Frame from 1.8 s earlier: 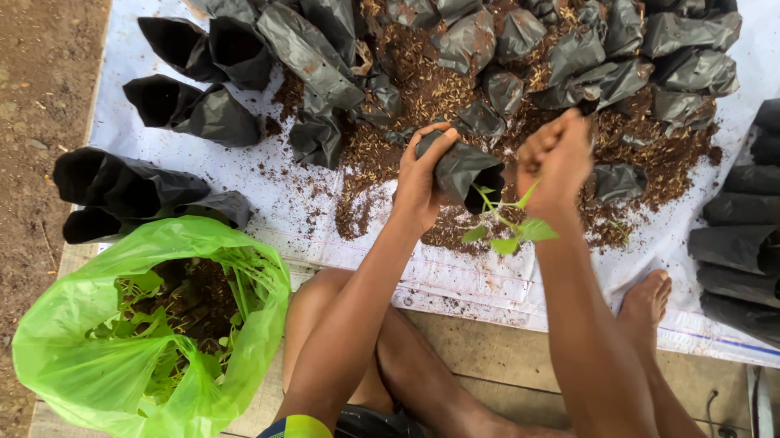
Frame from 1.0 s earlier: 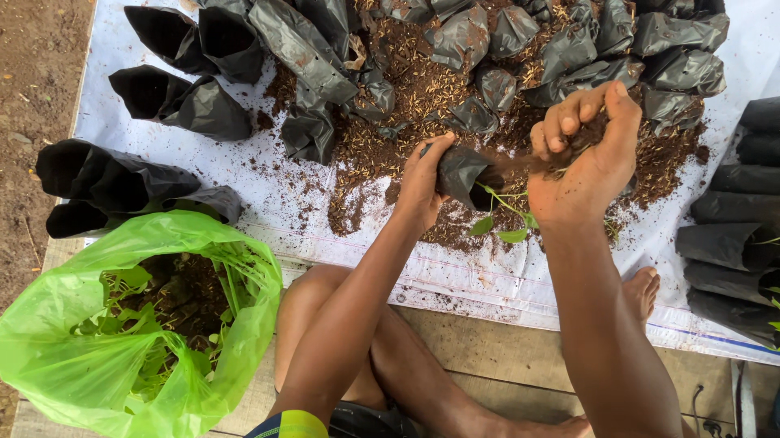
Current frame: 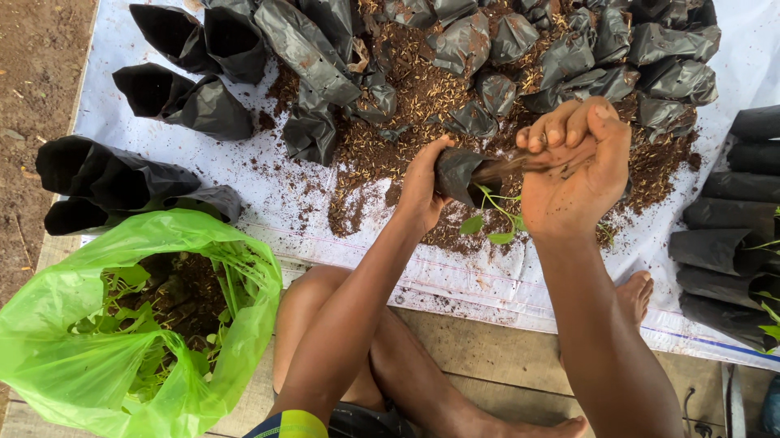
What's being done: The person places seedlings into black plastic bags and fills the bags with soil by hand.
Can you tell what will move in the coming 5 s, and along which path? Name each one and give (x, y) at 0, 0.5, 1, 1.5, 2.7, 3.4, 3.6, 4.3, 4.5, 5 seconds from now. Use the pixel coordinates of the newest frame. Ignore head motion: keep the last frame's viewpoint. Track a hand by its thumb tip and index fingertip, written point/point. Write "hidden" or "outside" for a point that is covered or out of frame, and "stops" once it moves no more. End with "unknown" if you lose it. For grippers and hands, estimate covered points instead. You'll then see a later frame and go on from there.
black plastic bag with leafy seedling: (464, 176) (453, 164) (445, 161) (460, 169) (460, 171) (489, 206) (472, 199) (479, 206) stops
left hand: (453, 140)/(457, 148) (426, 137)/(443, 143) (415, 131)/(430, 130) (438, 136)/(443, 138) (435, 137)/(447, 140) (455, 136)/(472, 147) (437, 129)/(450, 134) (459, 187)/(452, 188) (464, 183)/(456, 181) (458, 177)/(453, 177)
right hand: (593, 115)/(571, 144) (614, 148)/(581, 146) (471, 160)/(472, 146) (608, 112)/(576, 139) (645, 128)/(595, 104) (444, 219)/(478, 173) (433, 218)/(460, 179) (477, 239)/(481, 217) (481, 225)/(481, 219) (482, 226)/(481, 212)

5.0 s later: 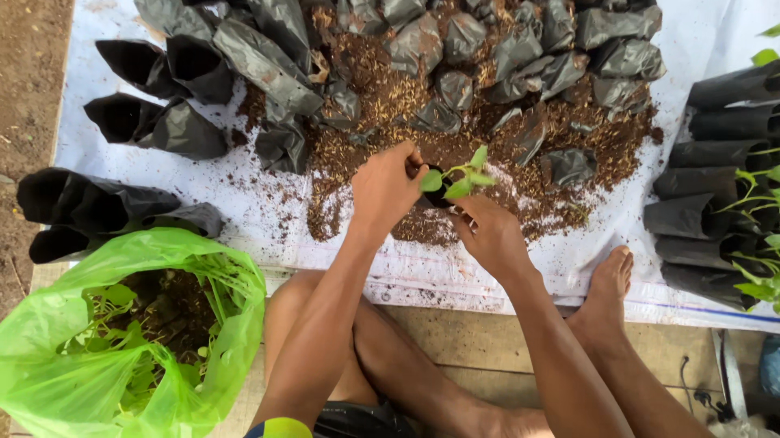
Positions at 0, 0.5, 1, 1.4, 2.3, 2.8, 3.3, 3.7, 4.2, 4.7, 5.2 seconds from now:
black plastic bag with leafy seedling: (440, 190) (434, 197) (450, 198) (680, 137) (725, 104) (724, 88) stops
black plastic planting bag: (563, 73) (563, 73) (563, 73) (563, 73) (563, 73) (563, 73) (563, 73) (536, 126) (425, 170) (417, 164) (431, 170)
left hand: (423, 171)/(418, 171) (397, 141)/(398, 144) (400, 145)/(401, 143) (418, 152)/(422, 153) (427, 172)/(431, 169) (437, 174)/(439, 171) (442, 188)/(447, 181) (442, 164)/(454, 170) (390, 134)/(422, 148) (383, 129)/(403, 129) (397, 139)/(422, 141)
right hand: (453, 215)/(450, 202) (415, 223)/(450, 174) (420, 208)/(449, 183) (631, 134)/(663, 145) (682, 109)/(694, 128) (636, 133)/(624, 140) (550, 98)/(554, 91) (537, 115)/(537, 109) (439, 184)/(453, 191) (402, 208)/(419, 202) (428, 193)/(436, 198)

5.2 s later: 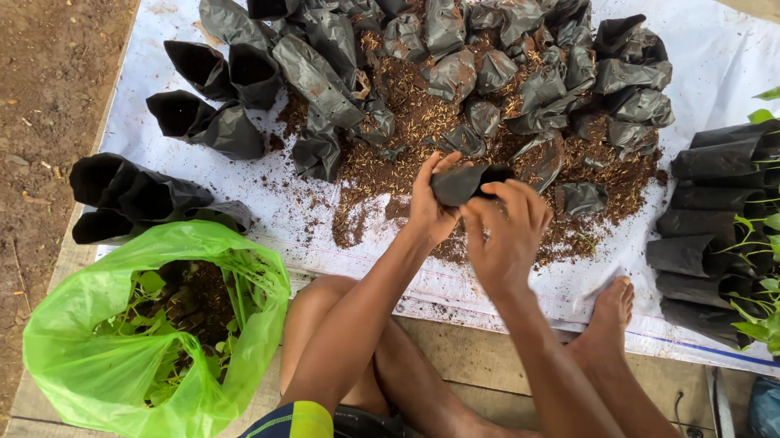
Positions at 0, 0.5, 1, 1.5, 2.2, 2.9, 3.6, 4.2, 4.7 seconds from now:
black plastic planting bag: (468, 184) (476, 170) (467, 201) (467, 186) (445, 154) (457, 196) (493, 275) (512, 283) (505, 287)
left hand: (437, 152)/(458, 157) (448, 150)/(463, 171) (461, 162)/(474, 185) (461, 153)/(455, 159) (450, 133)/(440, 128) (449, 183)/(466, 200) (484, 238)/(505, 252) (490, 245)/(502, 256) (494, 252)/(508, 262)
right hand: (468, 204)/(473, 210) (483, 186)/(496, 192) (622, 262)/(622, 242) (608, 368)/(593, 337) (561, 362)/(557, 338) (553, 344)/(551, 315) (534, 316)/(530, 301) (520, 330)/(515, 314) (530, 319)/(522, 308)

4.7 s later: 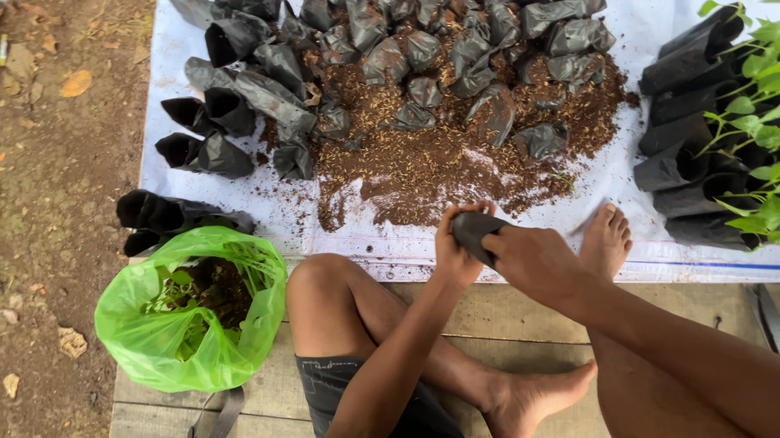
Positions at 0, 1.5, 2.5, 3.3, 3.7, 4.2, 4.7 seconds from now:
black plastic planting bag: (478, 235) (371, 160) (395, 154) (405, 158) (384, 156) (401, 157) (392, 155)
left hand: (456, 204)/(470, 209) (347, 134)/(365, 131) (368, 141)/(377, 141) (378, 132)/(403, 130) (362, 131)/(392, 126) (381, 137)/(404, 142) (378, 141)/(398, 146)
right hand: (497, 255)/(489, 247) (390, 171)/(391, 152) (429, 50)/(417, 84) (385, 174)/(397, 125) (376, 178)/(400, 130) (392, 188)/(399, 162) (394, 164)/(400, 156)

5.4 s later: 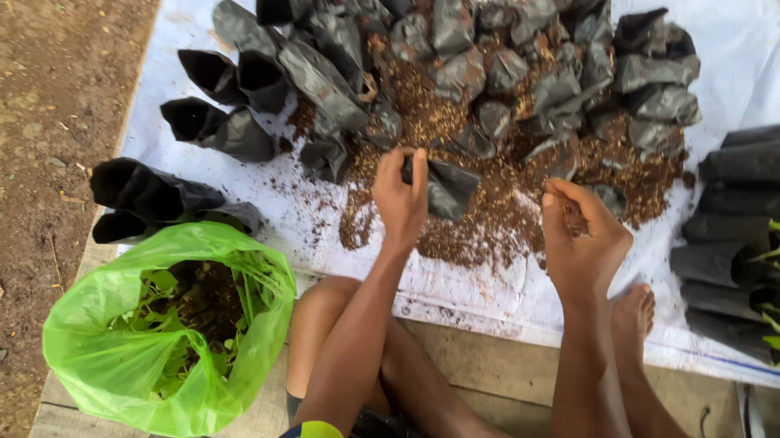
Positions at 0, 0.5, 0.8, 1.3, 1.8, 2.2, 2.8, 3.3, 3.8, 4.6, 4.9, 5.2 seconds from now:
black plastic planting bag: (444, 189) (440, 184) (422, 184) (432, 184) (445, 188) (442, 181) (452, 185) (450, 191) (435, 197) stops
small green seedling with root plug: hidden hidden hidden hidden hidden hidden hidden hidden hidden hidden (255, 276) (342, 239)
left hand: (419, 154)/(421, 158) (422, 153)/(418, 159) (388, 155)/(398, 168) (410, 157)/(428, 161) (414, 151)/(433, 154) (449, 195)/(426, 167) (431, 182)/(428, 160) (436, 187)/(412, 159) (474, 258)/(469, 253) (420, 314)/(408, 292) (388, 346)/(372, 302) (509, 268)/(504, 260)
right hand: (548, 198)/(549, 185) (547, 246)/(545, 236) (522, 239)/(522, 229) (448, 201)/(456, 183) (465, 180)/(458, 178) (460, 182)/(452, 177) (465, 192)/(459, 178) (461, 190)/(463, 177) (296, 297)/(277, 280) (234, 299)/(217, 291) (292, 284)/(278, 265) (346, 257)/(351, 236)

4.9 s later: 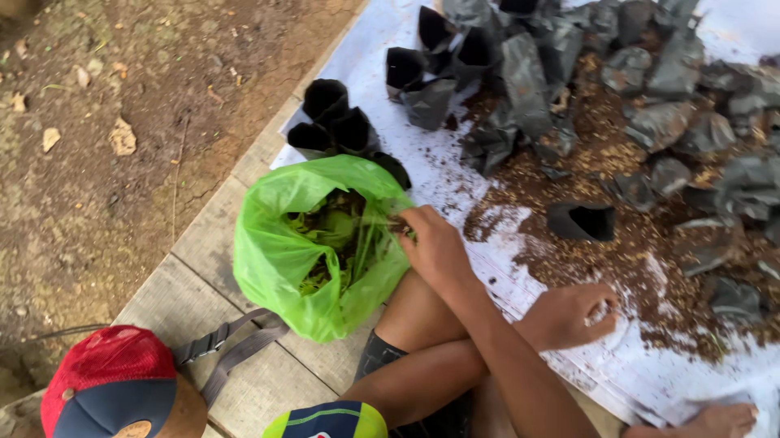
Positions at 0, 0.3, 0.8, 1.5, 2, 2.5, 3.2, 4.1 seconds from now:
black plastic planting bag: (581, 221) (581, 221) (581, 221) (581, 221) (585, 217) (576, 214) (576, 214) (624, 247)
small green seedling with root plug: (372, 224) (476, 224) (690, 257) (594, 216) (671, 241) (608, 222) (606, 220) (678, 257)
left hand: (507, 336)/(500, 291) (608, 320)/(604, 309) (582, 286)/(583, 286) (535, 245)/(537, 244) (572, 209)/(577, 183) (585, 169)/(585, 158) (559, 160)/(563, 161) (600, 194)/(630, 229)
right hand: (399, 245)/(395, 223) (471, 241)/(485, 225) (634, 251)/(649, 236) (587, 228)/(591, 212) (624, 243)/(656, 233) (591, 224)/(609, 211) (590, 230)/(595, 216) (653, 261)/(669, 225)

